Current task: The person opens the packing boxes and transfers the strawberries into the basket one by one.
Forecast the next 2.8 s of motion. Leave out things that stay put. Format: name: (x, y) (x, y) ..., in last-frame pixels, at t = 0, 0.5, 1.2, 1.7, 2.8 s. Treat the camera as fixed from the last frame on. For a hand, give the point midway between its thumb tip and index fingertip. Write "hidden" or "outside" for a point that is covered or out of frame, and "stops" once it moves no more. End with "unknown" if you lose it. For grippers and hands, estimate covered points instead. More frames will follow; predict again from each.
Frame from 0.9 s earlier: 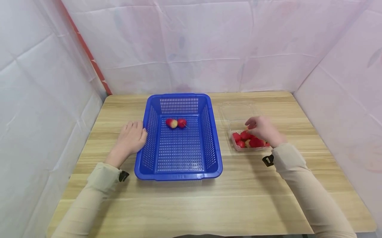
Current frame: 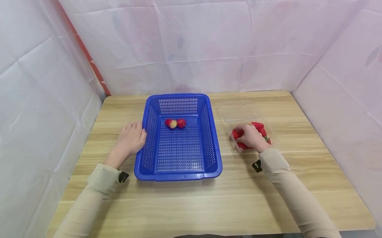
red strawberry with green leaves: (236, 134) (236, 131) (239, 128) (238, 122) (217, 111)
right hand: (243, 136) (243, 134) (247, 130) (246, 124) (224, 114)

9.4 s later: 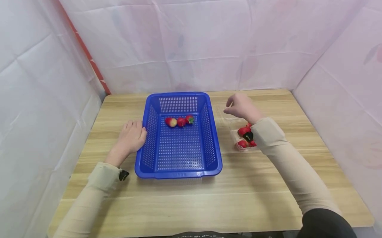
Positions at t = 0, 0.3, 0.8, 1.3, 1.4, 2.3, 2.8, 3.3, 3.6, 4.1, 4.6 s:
small red strawberry: (242, 132) (242, 132) (242, 132) (242, 132) (242, 132) (238, 130) (237, 128) (236, 124) (233, 119) (225, 112) (212, 108)
right hand: (233, 109) (245, 112) (256, 127) (251, 134) (251, 135) (248, 132) (246, 132) (245, 127) (241, 123) (232, 115) (219, 111)

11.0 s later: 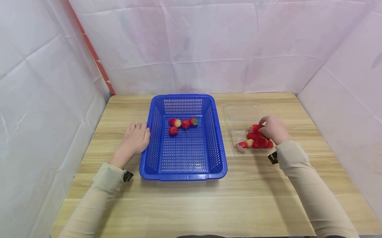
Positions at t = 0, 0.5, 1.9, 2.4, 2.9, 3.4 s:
large strawberry with pale top and stem: (257, 128) (256, 128) (243, 121) (230, 118) (222, 114) (204, 116)
right hand: (269, 128) (267, 128) (251, 122) (238, 119) (230, 116) (212, 117)

